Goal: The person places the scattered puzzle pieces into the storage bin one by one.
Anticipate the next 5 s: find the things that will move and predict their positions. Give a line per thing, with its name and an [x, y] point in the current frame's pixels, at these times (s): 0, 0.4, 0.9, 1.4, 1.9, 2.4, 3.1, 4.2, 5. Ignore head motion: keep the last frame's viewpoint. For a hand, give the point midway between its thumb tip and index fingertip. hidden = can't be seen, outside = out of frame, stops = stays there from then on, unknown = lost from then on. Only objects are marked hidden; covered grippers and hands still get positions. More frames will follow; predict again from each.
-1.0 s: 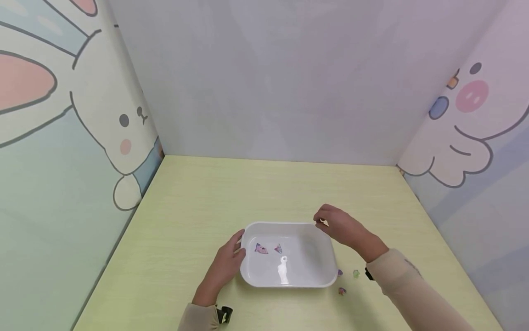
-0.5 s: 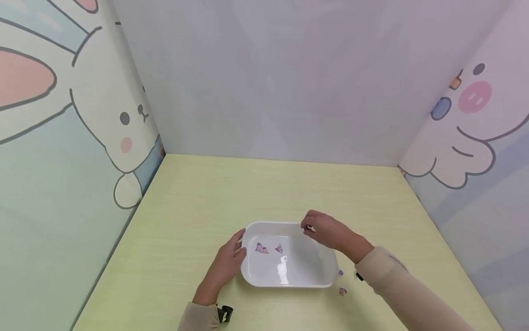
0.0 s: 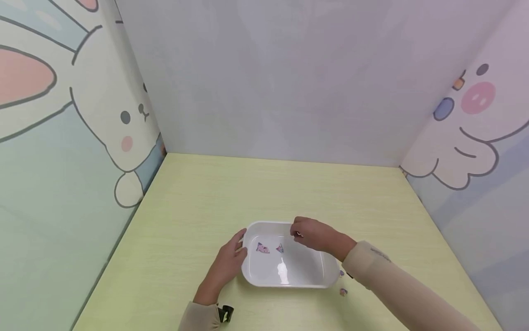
pink and blue puzzle piece: [298, 234] [292, 240] [290, 245] [289, 247] [288, 248] [289, 247] [292, 247] stops
right hand: [295, 241] [292, 247] [292, 253] [292, 253] [291, 254] [291, 254] [291, 251] [295, 230] [317, 220]

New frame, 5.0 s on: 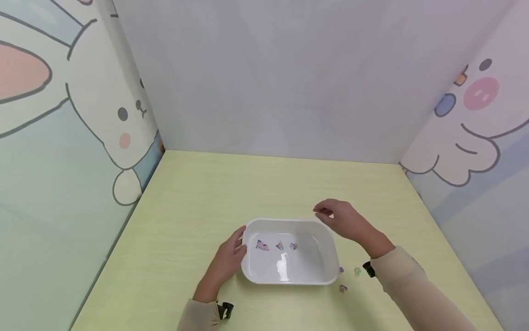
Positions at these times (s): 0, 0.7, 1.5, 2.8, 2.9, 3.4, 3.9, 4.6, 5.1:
small purple puzzle piece: [341, 269] [341, 269] [341, 269] [342, 269] [342, 269] [342, 269] [345, 267] [350, 257] [350, 250]
right hand: [318, 217] [341, 229] [343, 260] [339, 276] [339, 277] [339, 277] [342, 274] [348, 263] [351, 257]

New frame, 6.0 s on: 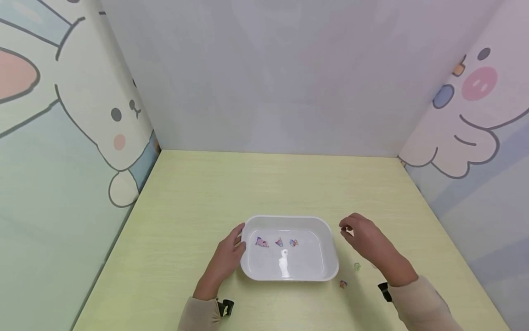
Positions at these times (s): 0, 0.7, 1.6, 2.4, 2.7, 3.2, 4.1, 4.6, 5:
small purple puzzle piece: [345, 229] [326, 222] [308, 226] [305, 235] [304, 238] [304, 240] [305, 241] stops
right hand: [344, 235] [326, 229] [308, 231] [307, 239] [307, 242] stops

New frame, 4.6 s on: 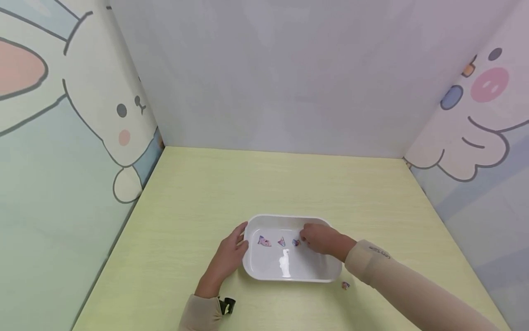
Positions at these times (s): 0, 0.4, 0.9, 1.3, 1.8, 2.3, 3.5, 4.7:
right hand: [308, 246] [308, 245] [309, 242] [313, 236] [324, 230] [341, 231] [358, 262] [362, 276]

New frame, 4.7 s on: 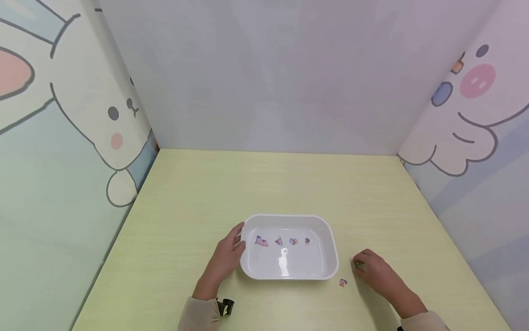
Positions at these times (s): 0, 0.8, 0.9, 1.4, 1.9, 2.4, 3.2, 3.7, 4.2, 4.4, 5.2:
green puzzle piece: [358, 265] [359, 264] [359, 264] [360, 264] [360, 260] [357, 252] [350, 234] [342, 225] [331, 220] [325, 218] [292, 216]
right hand: [357, 273] [356, 272] [357, 272] [356, 271] [358, 268] [356, 261] [351, 241] [342, 231] [331, 226] [325, 225] [290, 223]

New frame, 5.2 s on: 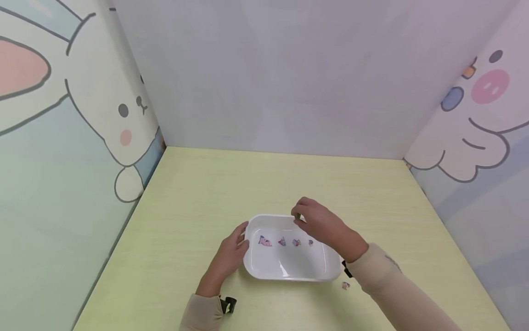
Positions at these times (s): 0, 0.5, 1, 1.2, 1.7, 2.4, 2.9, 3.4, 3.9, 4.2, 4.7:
green puzzle piece: [298, 217] [279, 228] [268, 242] [266, 248] [265, 258] [260, 260] [259, 260] [259, 261] [262, 261] stops
right hand: [295, 224] [275, 236] [266, 251] [266, 256] [265, 267] [262, 269] [260, 268] [259, 269] [261, 265] [260, 263] [264, 258]

